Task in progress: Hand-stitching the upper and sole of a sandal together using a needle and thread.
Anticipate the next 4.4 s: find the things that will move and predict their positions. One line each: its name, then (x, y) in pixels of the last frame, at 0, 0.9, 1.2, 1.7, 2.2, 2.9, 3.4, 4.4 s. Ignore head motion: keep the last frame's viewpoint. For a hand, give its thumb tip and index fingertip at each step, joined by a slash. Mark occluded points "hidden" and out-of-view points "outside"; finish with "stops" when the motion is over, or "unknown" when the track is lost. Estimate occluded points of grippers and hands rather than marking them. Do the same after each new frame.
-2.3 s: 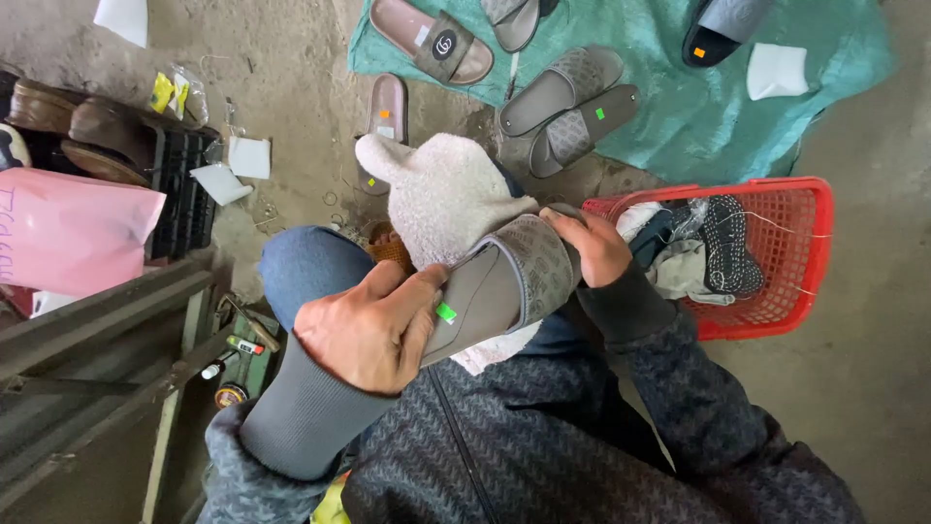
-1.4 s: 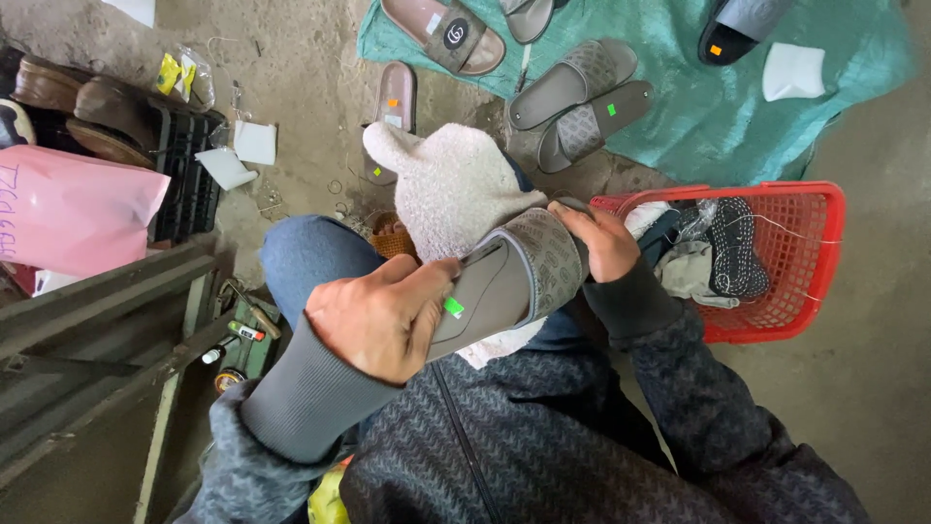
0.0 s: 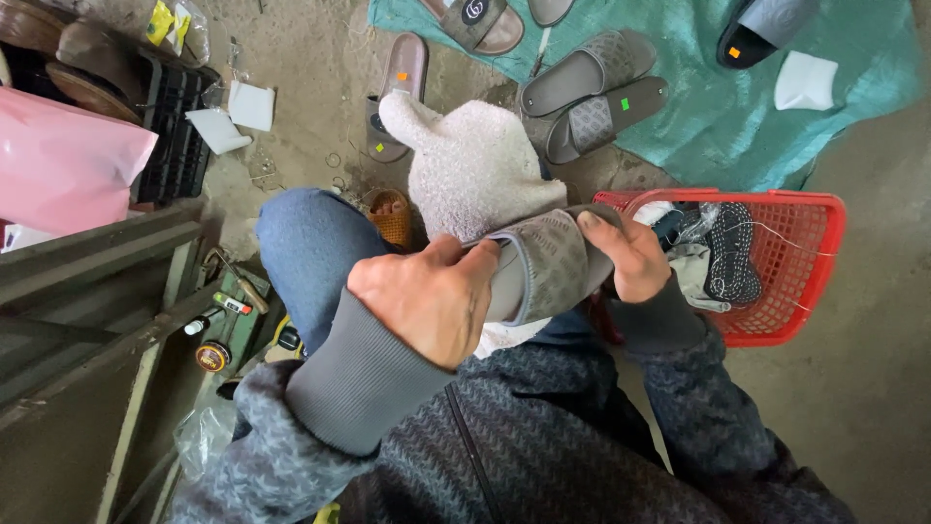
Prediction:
grey patterned slide sandal: (529, 268) (453, 316) (451, 303) (465, 290) (460, 298) (422, 330) (410, 338) (416, 311)
stitching awl: hidden (346, 354) (358, 361) (394, 340) (410, 334) (369, 344) (341, 352) (361, 348)
left hand: (482, 279)/(493, 260) (372, 357)/(384, 328) (384, 362)/(388, 335) (420, 340)/(419, 315) (421, 341)/(428, 316) (373, 349)/(380, 333) (366, 353)/(347, 358) (382, 342)/(348, 356)
right hand: (585, 218)/(570, 214) (488, 359)/(478, 314) (482, 328)/(481, 305) (494, 308)/(498, 289) (493, 313)/(495, 295) (396, 456)/(437, 335) (442, 332)/(453, 286) (429, 372)/(428, 329)

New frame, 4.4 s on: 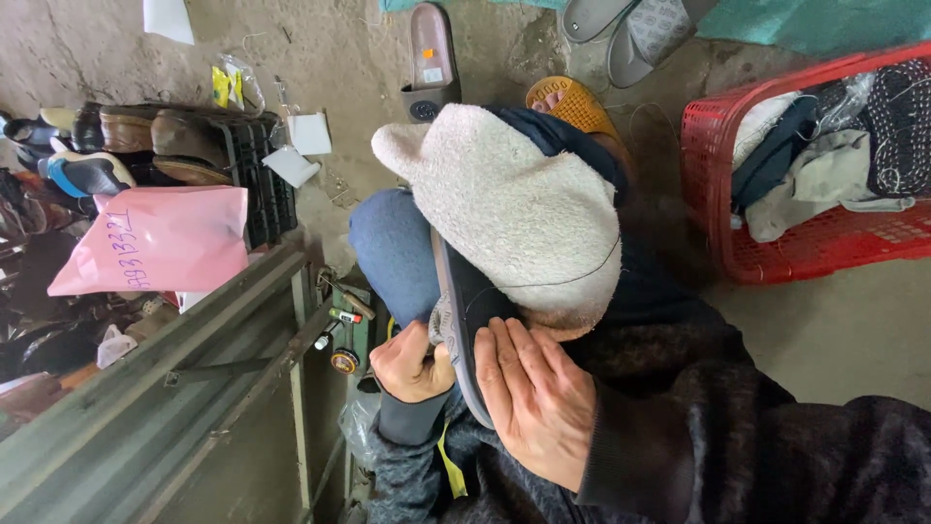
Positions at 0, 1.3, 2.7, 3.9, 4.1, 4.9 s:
grey patterned slide sandal: (463, 317) (483, 314) (481, 329) (482, 331) (475, 337) (479, 355)
stitching awl: (431, 354) (418, 335) (418, 355) (427, 351) (422, 359) (387, 354)
thin dark thread: (570, 277) (570, 277) (524, 349) (492, 324) (484, 337) hidden
left hand: (447, 346)/(423, 362) (441, 344)/(450, 329) (446, 357)/(444, 334) (463, 367)/(431, 329) (460, 376)/(425, 351) (398, 361)/(378, 355)
right hand: (488, 379)/(480, 333) (516, 371)/(505, 326) (555, 376)/(559, 369) (523, 318)/(506, 329) (513, 327)/(505, 340) (522, 421)/(523, 421)

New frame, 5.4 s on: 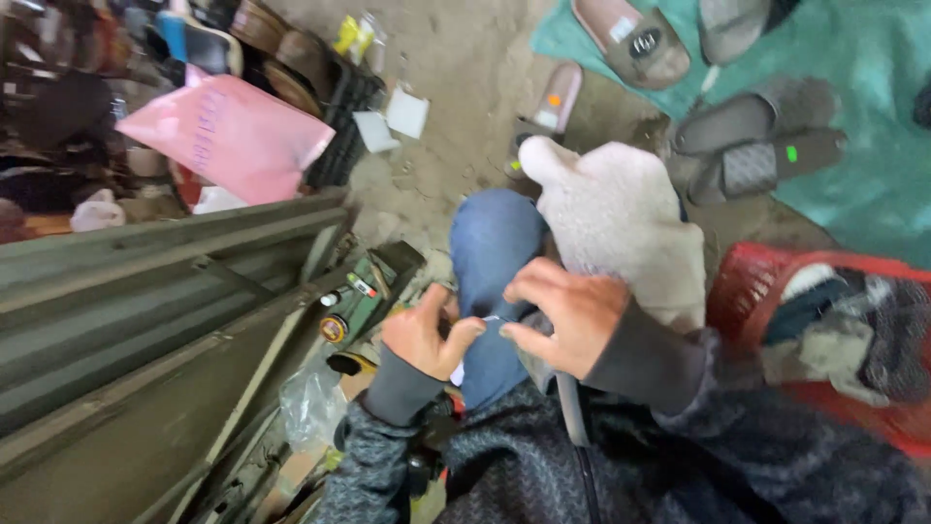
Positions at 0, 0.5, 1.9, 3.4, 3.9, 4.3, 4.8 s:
grey patterned slide sandal: (564, 390) (564, 390) hidden (640, 317) (643, 312) (643, 312) (652, 324)
stitching awl: (471, 322) (489, 318) (552, 291) (599, 335) (634, 331) (613, 336) (582, 305)
left hand: (479, 329)/(457, 321) (501, 329)/(504, 292) (574, 298)/(561, 283) (609, 341)/(598, 336) (619, 333)/(613, 326) (618, 337)/(606, 333) (613, 307)/(614, 291)
right hand: (508, 326)/(516, 307) (514, 305)/(520, 301) unknown

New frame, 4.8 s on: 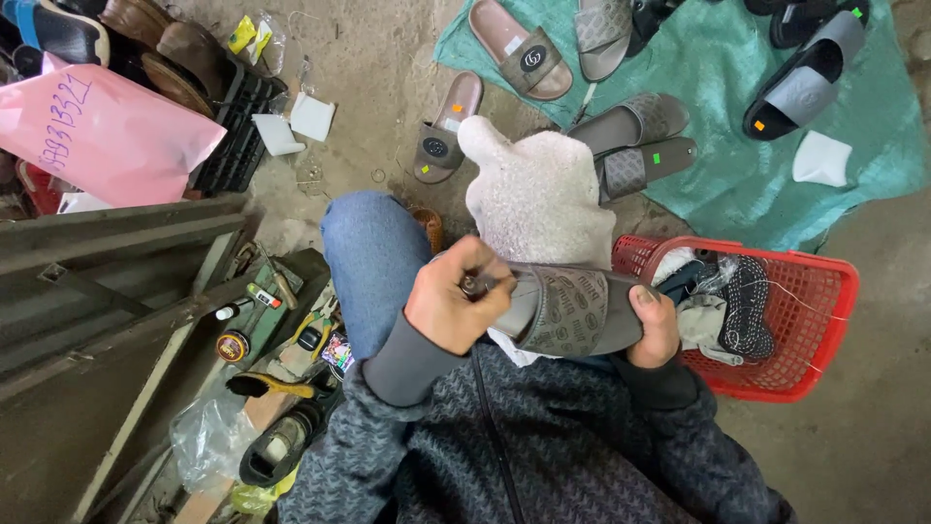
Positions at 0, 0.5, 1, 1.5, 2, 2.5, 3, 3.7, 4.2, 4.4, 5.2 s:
grey patterned slide sandal: (553, 309) (495, 289) (484, 311) (444, 307) (471, 298) (498, 289) (504, 290) (511, 292) (510, 288) (505, 279) (461, 306)
stitching awl: (479, 284) (409, 306) (412, 313) (347, 313) hidden hidden hidden hidden hidden hidden (405, 346)
left hand: (506, 284)/(506, 269) (427, 306)/(434, 291) (413, 313)/(435, 300) (335, 346)/(347, 310) (412, 351)/(441, 319) (443, 292)/(455, 292) (461, 268)/(462, 293) (462, 292)/(468, 290) (459, 302)/(475, 287) (471, 318)/(489, 294) (410, 361)/(422, 324)
right hand: (639, 285)/(616, 296) (520, 321)/(520, 298) (884, 290)/(852, 348) (474, 377)/(458, 296) (473, 359)/(517, 260) (485, 349)/(533, 251) (489, 347)/(535, 253) (488, 351)/(533, 248) (493, 349)/(537, 247) (527, 332)/(549, 268) (456, 388)/(487, 307)

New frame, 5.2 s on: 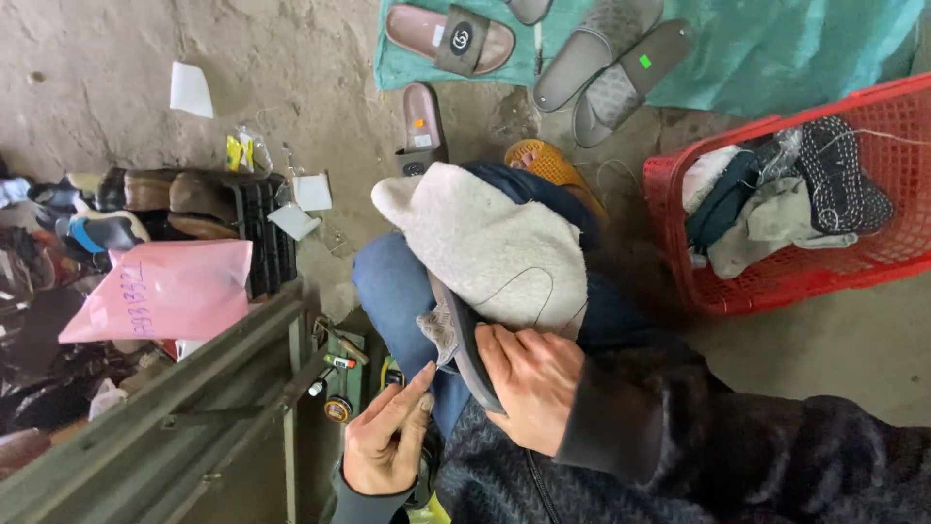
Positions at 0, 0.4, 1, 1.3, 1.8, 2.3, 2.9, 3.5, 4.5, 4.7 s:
grey patterned slide sandal: (457, 335) (476, 317) (477, 321) (471, 329) (459, 344) (446, 350) (433, 353) (447, 353) (428, 362) (428, 362)
stitching awl: (415, 396) (432, 368) (430, 372) (423, 383) (426, 385) (414, 397) (420, 396) (424, 388) (422, 434) (432, 428)
thin dark thread: (527, 279) (527, 279) (527, 279) (527, 279) (527, 279) (497, 304) (455, 338) (452, 341) (441, 387) (408, 424)
left hand: (426, 408)/(424, 368) (430, 383)/(436, 348) (443, 374)/(448, 340) (444, 375)/(447, 342) (439, 384)/(437, 358) (424, 388)/(424, 385) (430, 389)/(429, 385) (440, 389)/(427, 397) (438, 441)/(424, 464) (445, 436)/(436, 453)
right hand: (486, 412)/(477, 329) (504, 349)/(492, 316) (505, 347)/(495, 313) (504, 352)/(494, 316) (491, 394)/(477, 334) (462, 312)/(477, 321) (470, 343)/(455, 333) (485, 326)/(474, 339) (514, 368)/(503, 375) (501, 365)/(472, 324)

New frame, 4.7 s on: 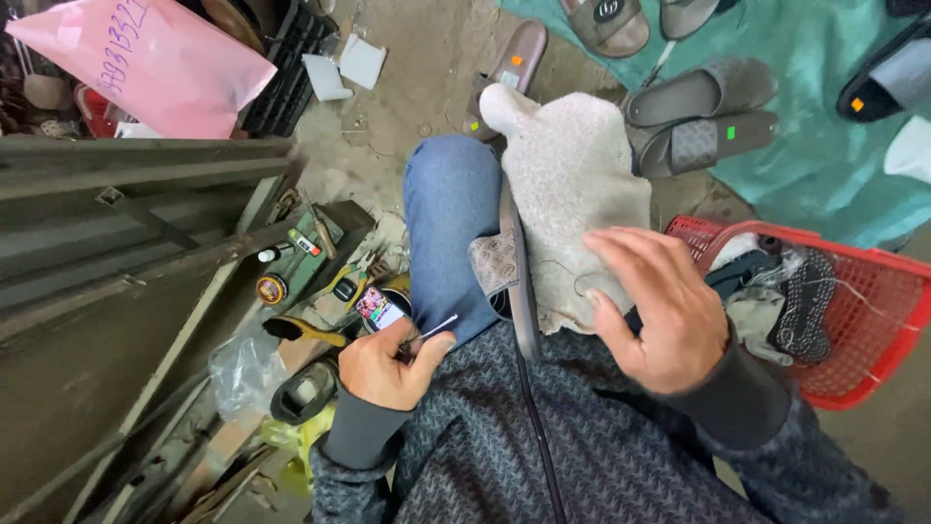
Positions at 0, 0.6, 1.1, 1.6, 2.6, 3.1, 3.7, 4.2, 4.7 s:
grey patterned slide sandal: (509, 268) (509, 268) (501, 267) (492, 266) (516, 279) (581, 258) (575, 255) (566, 253) (563, 258)
stitching awl: (426, 336) (429, 340) (465, 331) (451, 381) (447, 342) (540, 257) (514, 266) (474, 261) (454, 283)
thin dark thread: (564, 279) (564, 279) hidden hidden (549, 318) (684, 322) hidden hidden (553, 257)
left hand: (441, 349)/(414, 362) (445, 345)/(416, 365) (485, 324)/(480, 297) (485, 350)/(457, 381) (480, 327)/(482, 298) (549, 262)/(543, 230) (517, 265)/(519, 257) (502, 265)/(497, 260) (494, 281)/(497, 282)
right hand: (593, 297)/(587, 246) (471, 327)/(490, 339) (520, 357)/(527, 273) (495, 360)/(487, 284) (583, 315)/(585, 340) (736, 298)/(715, 329) (606, 338)/(598, 288) (606, 318)/(582, 298) (609, 319)/(581, 287)

